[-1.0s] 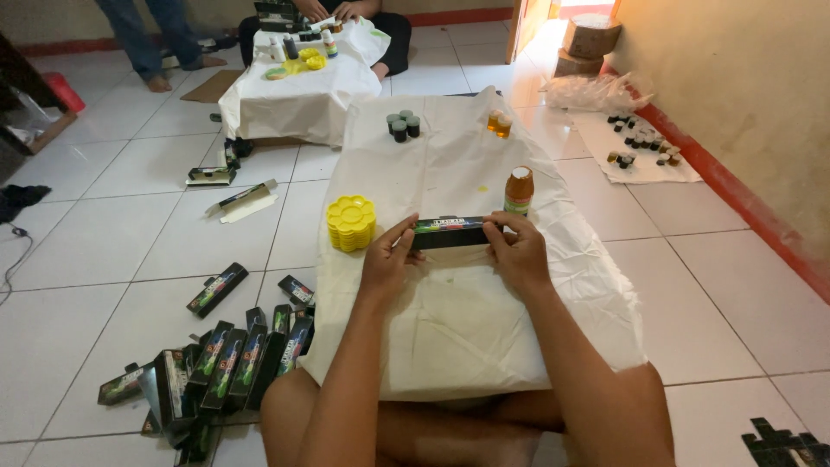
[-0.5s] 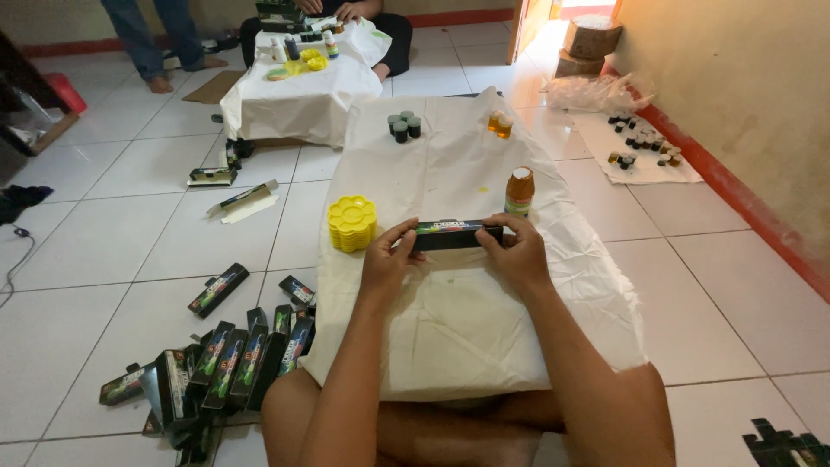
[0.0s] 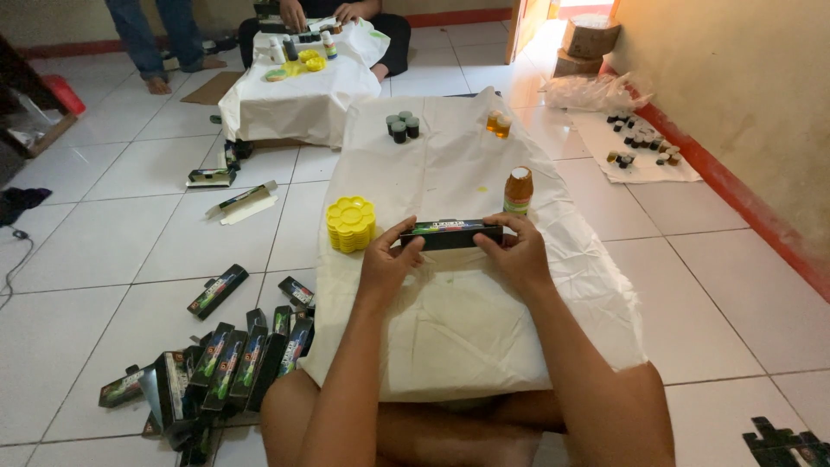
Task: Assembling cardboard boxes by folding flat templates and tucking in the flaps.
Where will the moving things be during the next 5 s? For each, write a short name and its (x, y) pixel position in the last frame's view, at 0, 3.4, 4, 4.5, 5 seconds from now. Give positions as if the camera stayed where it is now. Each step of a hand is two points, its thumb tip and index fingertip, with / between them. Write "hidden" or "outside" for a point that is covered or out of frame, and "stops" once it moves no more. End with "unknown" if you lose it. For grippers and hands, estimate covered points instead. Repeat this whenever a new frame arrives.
assembled black printed box: (450, 233) (107, 437) stops
flat black box template: (782, 445) hidden (516, 303) (467, 291) (488, 321)
flat black box template: hidden hidden (627, 306) (609, 310) (618, 347)
left hand: (420, 241)/(414, 220) (353, 341)/(345, 327) (403, 323)/(382, 296) (443, 336)/(433, 301) (438, 334)/(445, 320)

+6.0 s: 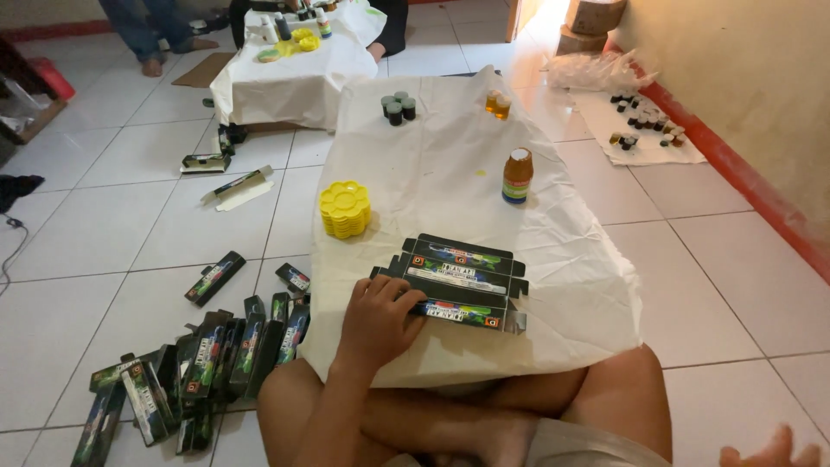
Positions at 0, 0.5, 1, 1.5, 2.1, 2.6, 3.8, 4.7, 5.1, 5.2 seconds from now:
flat black box template: (456, 283) (457, 288) (448, 254) (443, 253) (432, 263) stops
left hand: (422, 312)/(421, 298) (411, 324)/(421, 297) (402, 274)/(404, 261) (405, 278)/(403, 273) (431, 295)/(431, 296) (435, 278)/(434, 271) (434, 277)/(431, 271) (434, 276)/(423, 255) (437, 278)/(436, 259) (436, 279)/(437, 263)
right hand: (724, 435)/(768, 410) (511, 346)/(502, 307) (514, 283)/(497, 261) (482, 263)/(485, 259) (438, 291)/(452, 254) (447, 272)/(451, 254) (453, 292)/(459, 291) (453, 288)/(455, 280) (454, 281)/(444, 257) (454, 281)/(441, 257)

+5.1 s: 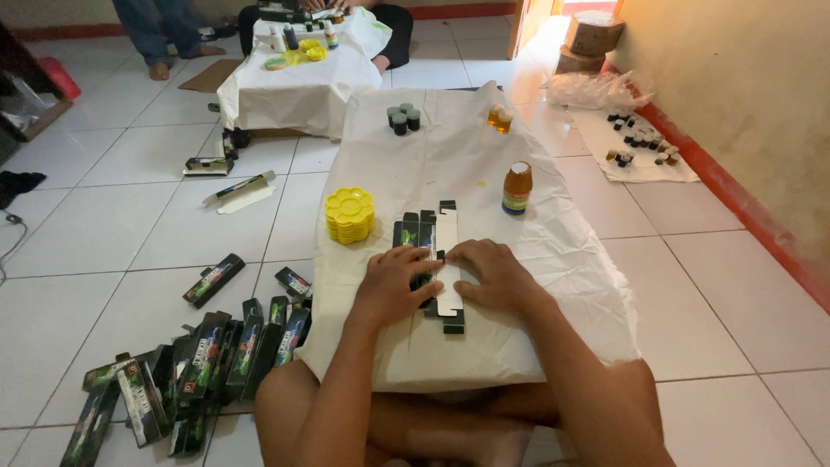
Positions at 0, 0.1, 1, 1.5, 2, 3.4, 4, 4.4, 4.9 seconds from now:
left hand: (441, 284)/(440, 264) (441, 285)/(442, 268) (441, 285)/(442, 272) (442, 285)/(438, 272) (437, 280)/(437, 278) (443, 288)/(434, 281) (442, 290)/(430, 262) (442, 289)/(438, 261) (442, 289)/(435, 269)
right hand: (458, 287)/(449, 263) (458, 286)/(445, 262) (456, 286)/(445, 263) (453, 287)/(445, 268) (449, 321)/(455, 295) (455, 289)/(452, 276) (459, 290)/(448, 263) (460, 289)/(443, 255) (457, 286)/(446, 263)

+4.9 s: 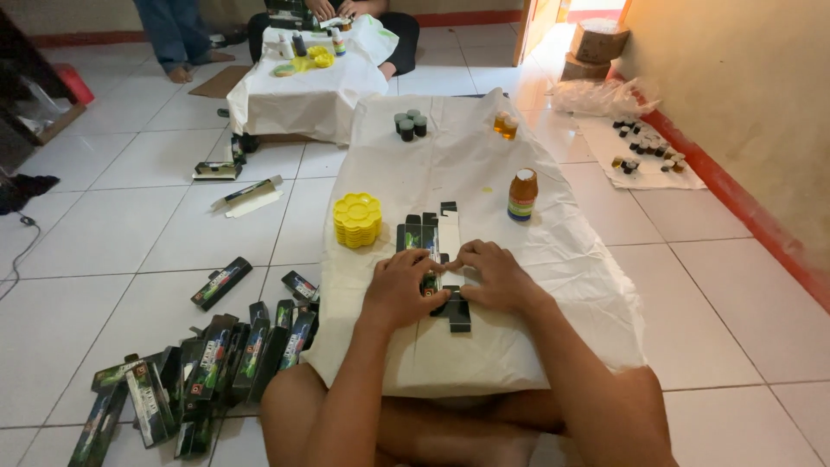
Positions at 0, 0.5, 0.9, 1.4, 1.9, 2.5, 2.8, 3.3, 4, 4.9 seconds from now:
left hand: (448, 295)/(442, 275) (438, 285)/(435, 262) (440, 285)/(437, 262) (440, 285)/(436, 263) (442, 288)/(437, 264) (424, 265)/(409, 254) (430, 263)/(397, 247) (434, 270)/(443, 260) (436, 292)/(431, 274) (433, 279)/(433, 262)
right hand: (463, 292)/(453, 269) (468, 296)/(461, 265) (484, 279)/(485, 279) (471, 252)/(475, 228) (465, 269)/(457, 266) (456, 273)/(448, 263) (456, 273)/(448, 263) (456, 267)/(453, 252) (447, 279)/(449, 264) (440, 285)/(443, 269)

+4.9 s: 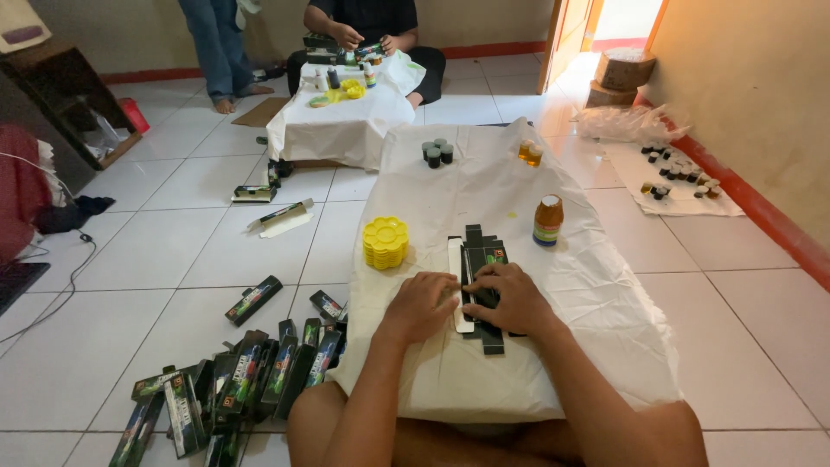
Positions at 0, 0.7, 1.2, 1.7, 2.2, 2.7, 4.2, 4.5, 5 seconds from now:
left hand: (459, 302)/(458, 286) (465, 309)/(464, 286) (468, 311)/(462, 286) (467, 307)/(461, 284) (464, 286)/(459, 269) (461, 289)/(441, 257) (453, 285)/(435, 264) (466, 286)/(442, 256) (459, 264)/(428, 243)
right hand: (465, 309)/(468, 293) (470, 301)/(471, 300) (467, 263)/(463, 264) (467, 280)/(470, 267) (478, 287)/(470, 274) (460, 299)/(460, 283) (460, 304)/(455, 293) stops

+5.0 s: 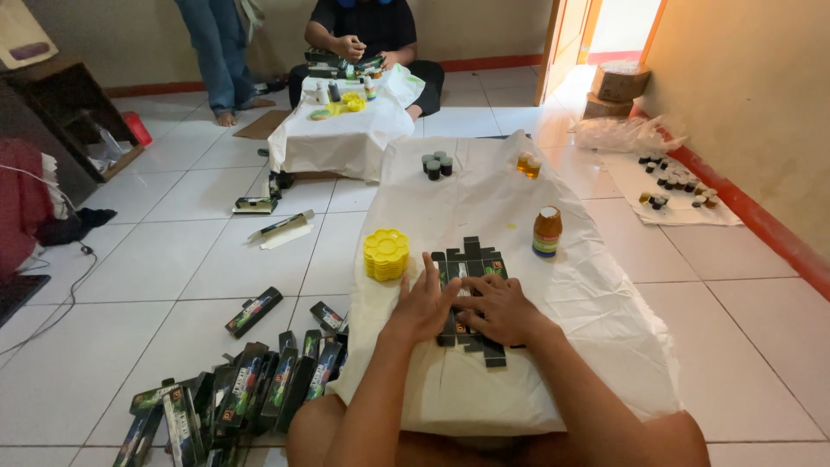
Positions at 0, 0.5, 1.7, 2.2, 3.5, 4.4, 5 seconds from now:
flat black box template: (472, 298) (482, 307) (480, 312) (477, 313) (485, 312) (477, 313) (476, 316)
left hand: (457, 277)/(426, 255) (462, 301)/(450, 275) (452, 318)/(446, 282) (468, 326)/(471, 283) (481, 320)/(476, 293) (477, 321)/(479, 293) (487, 323)/(480, 297)
right hand: (461, 316)/(456, 306) (468, 321)/(458, 310) (478, 317)/(466, 310) (483, 317)/(472, 311) (497, 282)/(511, 275) (496, 313)/(492, 305) (490, 264)/(490, 264)

